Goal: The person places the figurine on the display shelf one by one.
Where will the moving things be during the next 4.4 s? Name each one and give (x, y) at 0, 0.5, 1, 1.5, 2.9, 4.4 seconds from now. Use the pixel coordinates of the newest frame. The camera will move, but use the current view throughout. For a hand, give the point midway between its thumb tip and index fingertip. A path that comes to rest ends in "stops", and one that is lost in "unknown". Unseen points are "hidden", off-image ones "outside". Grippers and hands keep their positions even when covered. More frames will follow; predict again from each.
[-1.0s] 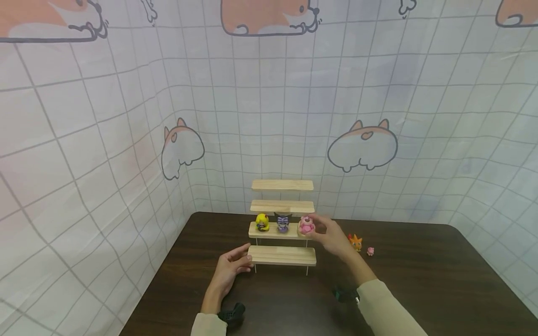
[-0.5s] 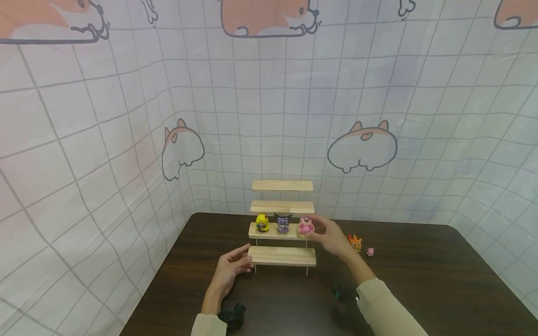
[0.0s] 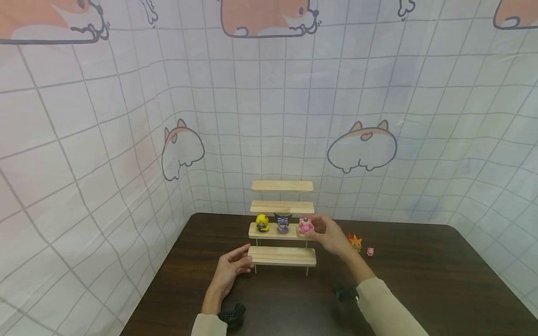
right hand: (305, 223) (305, 223) (306, 223) (320, 225) (370, 238) (368, 245)

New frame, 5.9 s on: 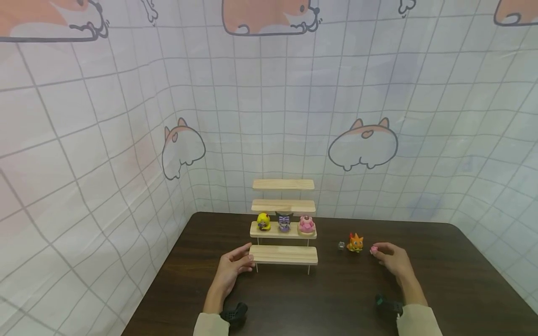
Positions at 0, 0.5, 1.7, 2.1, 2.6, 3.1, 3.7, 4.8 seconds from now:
tiny pink figurine: (374, 250) (378, 247) (374, 234) (361, 228) (346, 227) (330, 229) (312, 236) (280, 252)
right hand: (368, 245) (371, 241) (367, 229) (355, 223) (340, 223) (325, 226) (308, 232) (276, 249)

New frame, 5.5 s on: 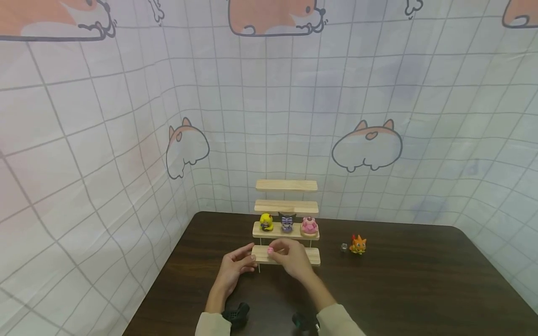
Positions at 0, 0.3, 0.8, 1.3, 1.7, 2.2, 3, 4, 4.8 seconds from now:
right hand: (268, 246) (265, 245) (263, 245) (261, 246) (262, 247) (262, 246) (274, 249) (316, 249) (358, 231)

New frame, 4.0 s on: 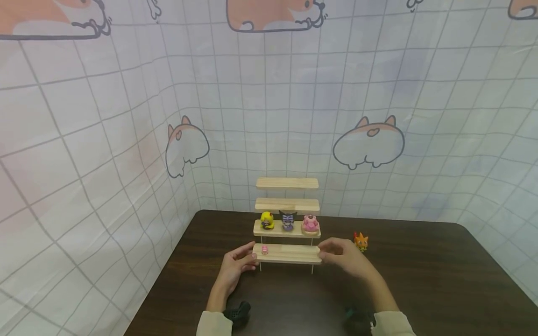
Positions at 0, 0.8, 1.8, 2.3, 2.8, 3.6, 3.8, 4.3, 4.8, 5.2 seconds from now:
orange fox figurine: (361, 242) (361, 242) (360, 241) (363, 239) (362, 233) (353, 228) (350, 227) (337, 229) (321, 234) (308, 240)
right hand: (317, 248) (360, 230) (355, 239) (359, 236) (358, 228) (349, 223) (346, 223) (333, 226) (318, 232) (307, 238)

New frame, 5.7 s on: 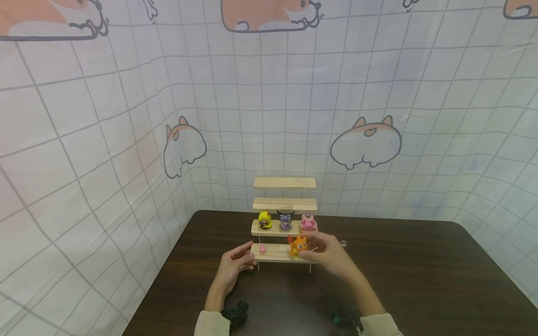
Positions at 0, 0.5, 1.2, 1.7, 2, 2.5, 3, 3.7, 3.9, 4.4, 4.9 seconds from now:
orange fox figurine: (298, 245) (293, 248) (289, 247) (287, 246) stops
right hand: (296, 241) (291, 244) (287, 242) (284, 241) (283, 240) (283, 239) (286, 241) (307, 247) (317, 244) (338, 233) (343, 237)

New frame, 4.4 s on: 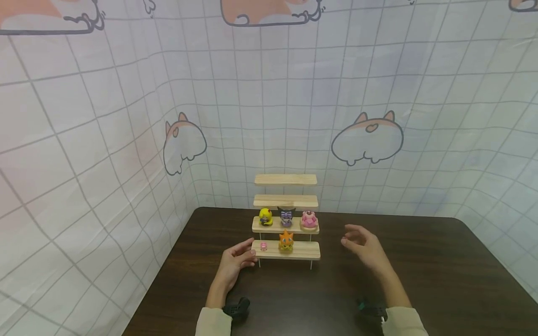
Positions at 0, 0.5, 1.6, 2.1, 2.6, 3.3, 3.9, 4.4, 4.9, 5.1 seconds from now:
right hand: (339, 230) (344, 234) (342, 239) (341, 237) (341, 237) (341, 239) (341, 241) (339, 239) (335, 235) (332, 233)

